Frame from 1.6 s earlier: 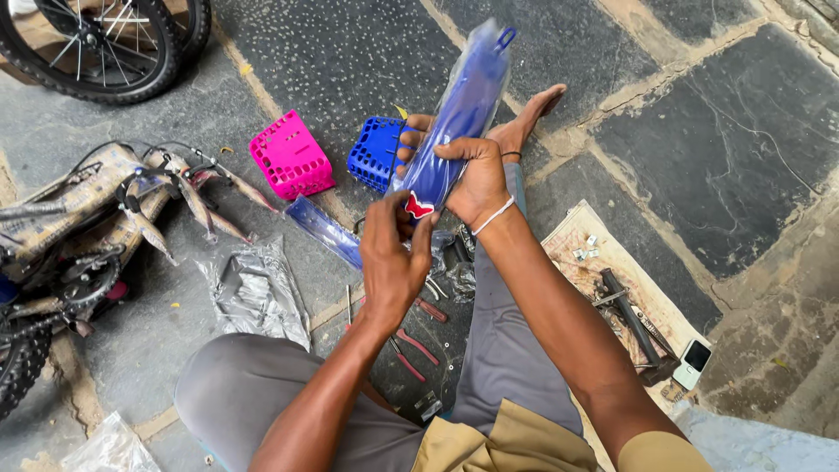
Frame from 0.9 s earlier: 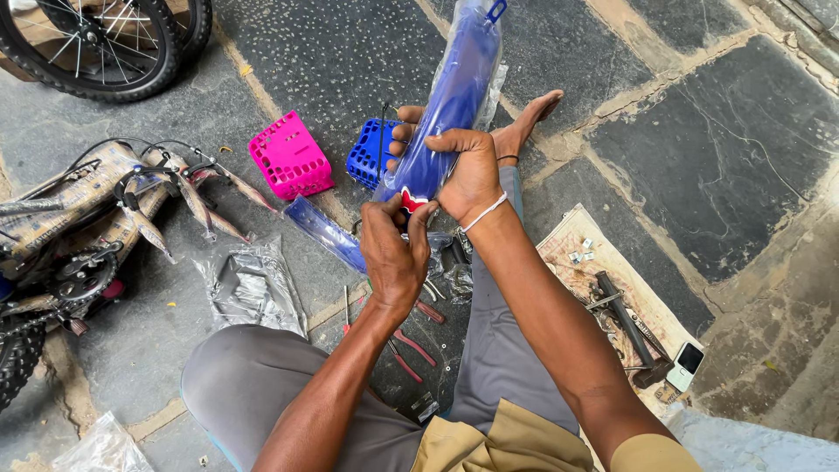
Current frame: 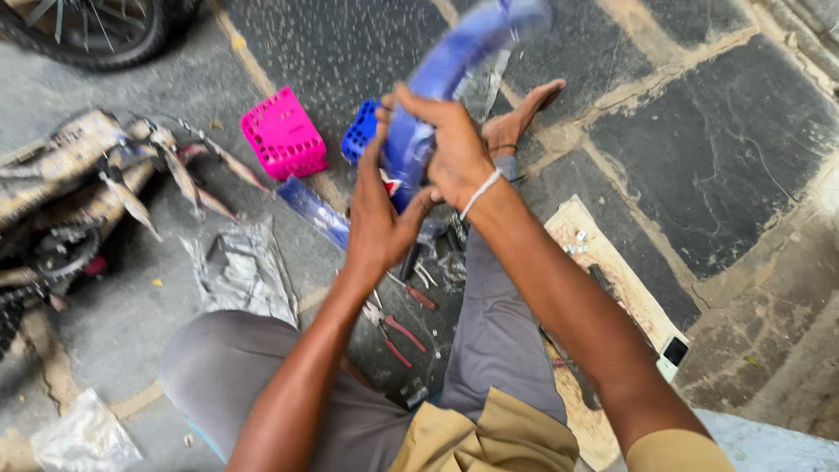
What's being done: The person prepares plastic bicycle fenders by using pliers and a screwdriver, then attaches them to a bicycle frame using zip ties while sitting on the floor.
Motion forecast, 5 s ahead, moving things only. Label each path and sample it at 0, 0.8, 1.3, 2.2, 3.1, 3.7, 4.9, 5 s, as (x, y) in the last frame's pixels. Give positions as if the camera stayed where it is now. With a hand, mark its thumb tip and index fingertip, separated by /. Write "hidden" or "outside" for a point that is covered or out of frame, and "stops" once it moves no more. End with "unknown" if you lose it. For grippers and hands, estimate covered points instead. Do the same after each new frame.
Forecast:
long blue fender with wire stay: (439, 81) (322, 120) (354, 123) (380, 119) (391, 116) (384, 116) (403, 106) (399, 103)
pink-handled pliers: (389, 330) (399, 340) (507, 221) (514, 110) (367, 187) (359, 183) (387, 196) (381, 182)
left hand: (437, 191)/(379, 135) (305, 165)/(347, 166) (322, 153)/(374, 163) (347, 154)/(390, 170) (366, 161)/(399, 182) (345, 177)/(370, 184) (357, 178)/(350, 185) (354, 176)/(348, 185)
right hand: (409, 86)/(392, 91) (402, 358)/(411, 339) (535, 249)/(517, 223) (579, 130)/(568, 91) (436, 164)/(443, 111) (426, 146)/(434, 121) (478, 187)/(484, 169) (475, 182)/(475, 156)

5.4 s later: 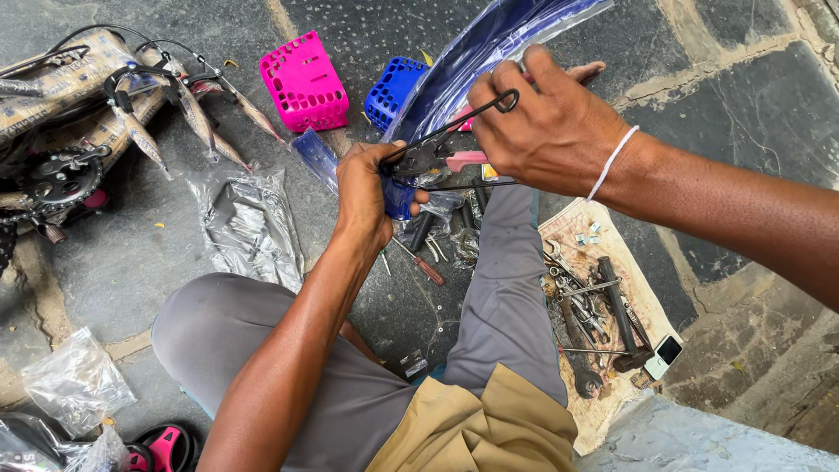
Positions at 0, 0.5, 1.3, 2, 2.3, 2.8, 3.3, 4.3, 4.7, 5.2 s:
long blue fender with wire stay: (461, 68) (476, 69) outside hidden hidden hidden hidden hidden hidden hidden
short blue fender in plastic wrap: (316, 159) (316, 159) (316, 159) (316, 159) (316, 159) (351, 169) (412, 190) (387, 164) (433, 311) (440, 360)
pink-handled pliers: (443, 152) (445, 165) (381, 157) (362, 274) (398, 274) stops
brown-handled flat screwdriver: (422, 264) (422, 264) (422, 264) (422, 264) (422, 264) (422, 264) (422, 264) (438, 218) (509, 329) (505, 362)
left hand: (392, 143)/(393, 150) (402, 145)/(393, 155) (35, 247)/outside (7, 327)/(7, 319) (168, 98)/(160, 82) (286, 114)/(294, 118) (401, 163)/(422, 188) (360, 136)/(381, 162) (404, 273)/(420, 308) (411, 318)/(428, 349)
right hand: (492, 127)/(508, 101) (515, 141)/(532, 119) (435, 151)/(445, 123) (380, 315)/(395, 303) (390, 262)/(384, 235) (389, 198)/(379, 193) (435, 153)/(423, 166) (457, 247)/(451, 247) (550, 341)/(530, 334) (535, 390)/(505, 357)

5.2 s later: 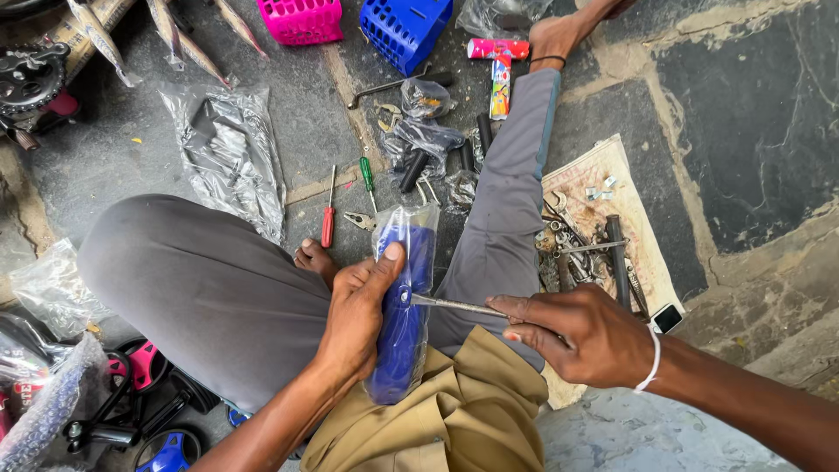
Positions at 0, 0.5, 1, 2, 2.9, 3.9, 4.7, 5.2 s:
short blue fender in plastic wrap: (401, 308) (409, 298) (404, 297) (377, 296) (446, 220) (471, 186) (454, 172) (386, 164)
pink-handled pliers: (361, 220) (361, 220) (361, 220) (374, 218) (583, 219) (584, 212) (536, 137) (457, 145)
brown-handled flat screwdriver: (485, 309) (507, 291) (541, 221) (402, 190) stops
left hand: (393, 251)/(408, 285) (383, 252)/(416, 283) (378, 250)/(408, 281) (403, 319)/(397, 305) (441, 276)/(429, 240) (485, 254)/(465, 204) (406, 277)/(406, 251) (388, 237)/(379, 206)
right hand: (512, 340)/(488, 302) (537, 328)/(519, 297) (539, 298)/(524, 269) (380, 241)/(393, 234) (646, 238)/(618, 218) (622, 221)/(604, 180) (555, 175)/(538, 165) (475, 178)/(467, 168)

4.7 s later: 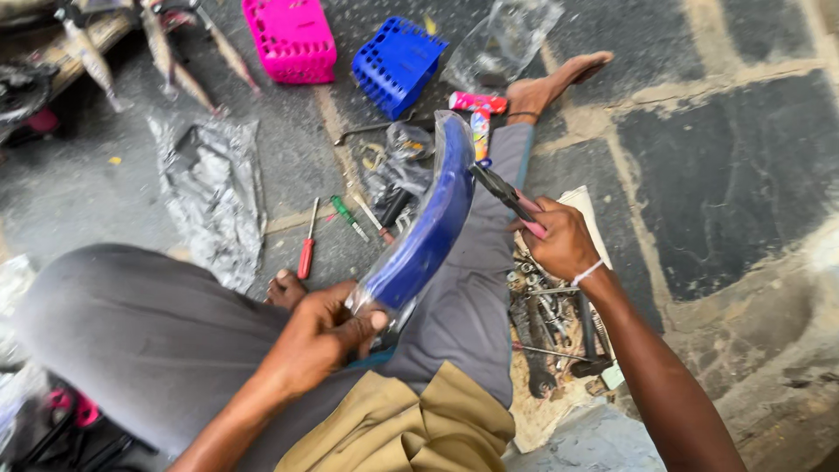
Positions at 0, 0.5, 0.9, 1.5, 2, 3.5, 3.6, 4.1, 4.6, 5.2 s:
short blue fender in plastic wrap: (433, 226) (370, 212) (268, 104) (353, 88) (390, 95) (318, 137) (300, 162) (322, 213) (327, 217) (331, 218)
pink-handled pliers: (509, 198) (436, 199) (339, 274) (348, 302) stops
green-handled screwdriver: (346, 215) (346, 215) (346, 215) (407, 190) (418, 257) (356, 209) (344, 225) (343, 269) stops
left hand: (383, 325)/(383, 298) (367, 284)/(360, 252) (295, 176)/(275, 145) (352, 192)/(340, 173) (373, 208)/(366, 189) (326, 221)/(321, 208) (312, 232)/(306, 223) (314, 266)/(313, 257) (318, 272)/(315, 261) (317, 273)/(313, 265)
right hand: (526, 231)/(511, 220) (453, 228)/(446, 218) (340, 304)/(349, 298) (389, 205)/(396, 201) (397, 248)/(418, 234) (399, 249)/(409, 237) (424, 236)/(426, 233) (447, 222)/(448, 217) (455, 215)/(463, 207) (447, 206)/(448, 204)

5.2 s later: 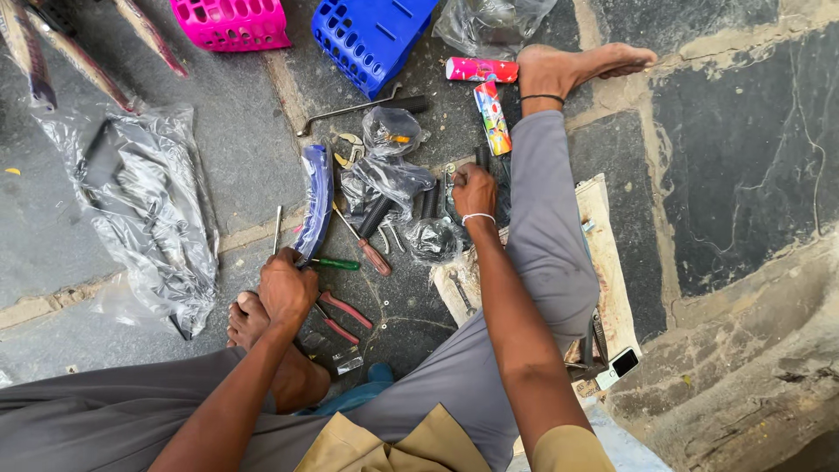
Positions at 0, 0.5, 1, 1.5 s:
short blue fender in plastic wrap: (315, 203) (312, 200) (315, 204) (312, 239)
left hand: (303, 270)/(297, 258) (309, 271)/(302, 253) (315, 266)/(303, 249) (404, 269)/(394, 232)
right hand: (458, 176)/(460, 173) (478, 194)/(479, 189) (471, 205)/(479, 200) (416, 268)/(410, 266)

